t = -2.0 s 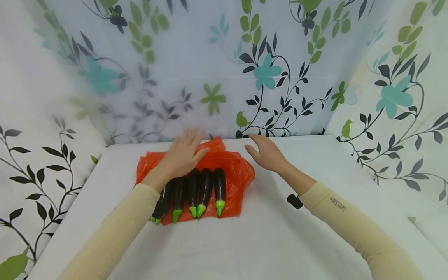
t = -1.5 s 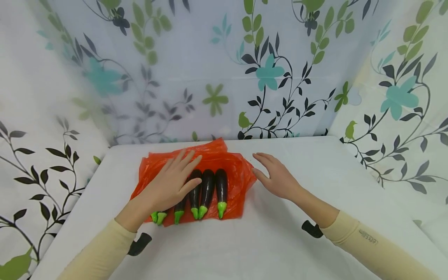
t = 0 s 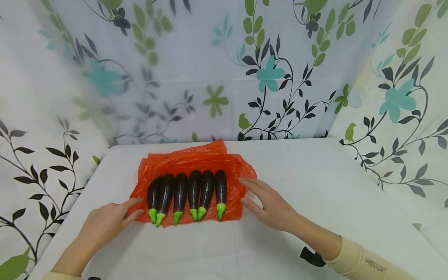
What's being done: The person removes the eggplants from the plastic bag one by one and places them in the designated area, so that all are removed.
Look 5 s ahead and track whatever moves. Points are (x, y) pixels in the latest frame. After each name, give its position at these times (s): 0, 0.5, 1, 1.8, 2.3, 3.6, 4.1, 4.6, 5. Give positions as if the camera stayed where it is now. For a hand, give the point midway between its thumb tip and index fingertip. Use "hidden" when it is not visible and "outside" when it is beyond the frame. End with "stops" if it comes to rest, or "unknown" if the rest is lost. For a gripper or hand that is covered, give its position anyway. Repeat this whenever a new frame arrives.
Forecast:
dark purple eggplant: (221, 192) (221, 192) (221, 192) (221, 192) (220, 191) (222, 189) (226, 189) (230, 185) (241, 166)
left hand: (140, 208) (136, 205) (136, 200) stops
right hand: (236, 190) (228, 189) (219, 189) (220, 185) (215, 192) (215, 192) (219, 192) (222, 188) (234, 169)

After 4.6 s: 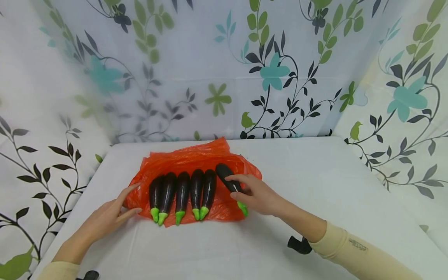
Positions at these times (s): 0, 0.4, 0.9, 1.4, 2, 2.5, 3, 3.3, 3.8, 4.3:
dark purple eggplant: (232, 186) (244, 167) (259, 154) (267, 150) (269, 153) (268, 159) (265, 162) stops
right hand: (225, 188) (237, 170) (252, 156) (261, 150) (262, 153) (261, 158) (258, 160) (257, 160) (257, 159) (263, 152)

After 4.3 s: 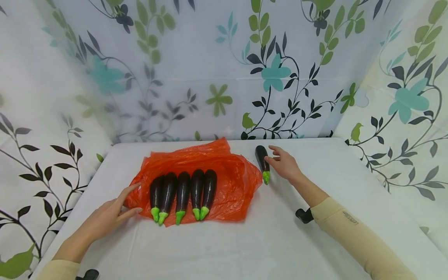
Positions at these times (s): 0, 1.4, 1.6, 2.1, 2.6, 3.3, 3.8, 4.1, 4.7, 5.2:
right hand: (263, 152) (238, 168) (234, 173) (224, 180) (213, 188) (206, 191) (204, 194) stops

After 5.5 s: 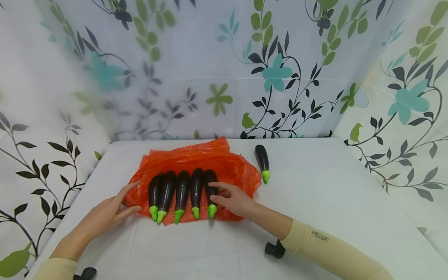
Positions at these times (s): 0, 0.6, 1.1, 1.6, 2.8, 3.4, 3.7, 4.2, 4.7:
dark purple eggplant: (211, 191) (214, 192) (225, 180) (250, 162) (278, 156) (274, 160) stops
right hand: (206, 192) (209, 195) (221, 182) (246, 163) (272, 154) (268, 159) (268, 159) (272, 151) (264, 148)

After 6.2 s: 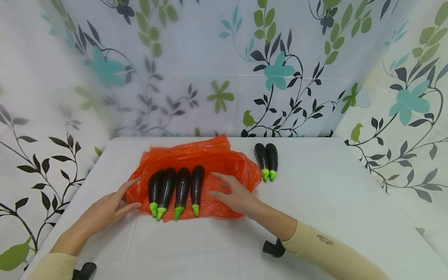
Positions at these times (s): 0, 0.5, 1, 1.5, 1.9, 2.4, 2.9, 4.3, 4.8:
dark purple eggplant: (197, 187) (197, 187) (197, 187) (196, 188) (196, 188) (198, 187) (201, 187) (232, 171) (263, 148)
right hand: (207, 183) (195, 187) (190, 192) (189, 196) (188, 198) (189, 196) (194, 191) (230, 178) (259, 154)

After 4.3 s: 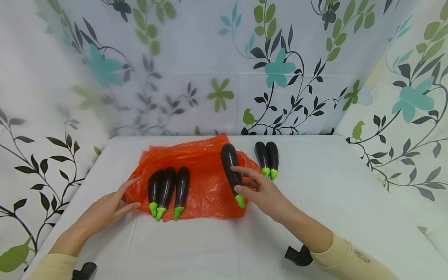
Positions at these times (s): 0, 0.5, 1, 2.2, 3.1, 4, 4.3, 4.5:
dark purple eggplant: (232, 171) (263, 147) (284, 145) (284, 158) stops
right hand: (230, 178) (259, 153) (278, 145) (278, 159) (280, 157) (274, 147) (264, 149) (257, 151)

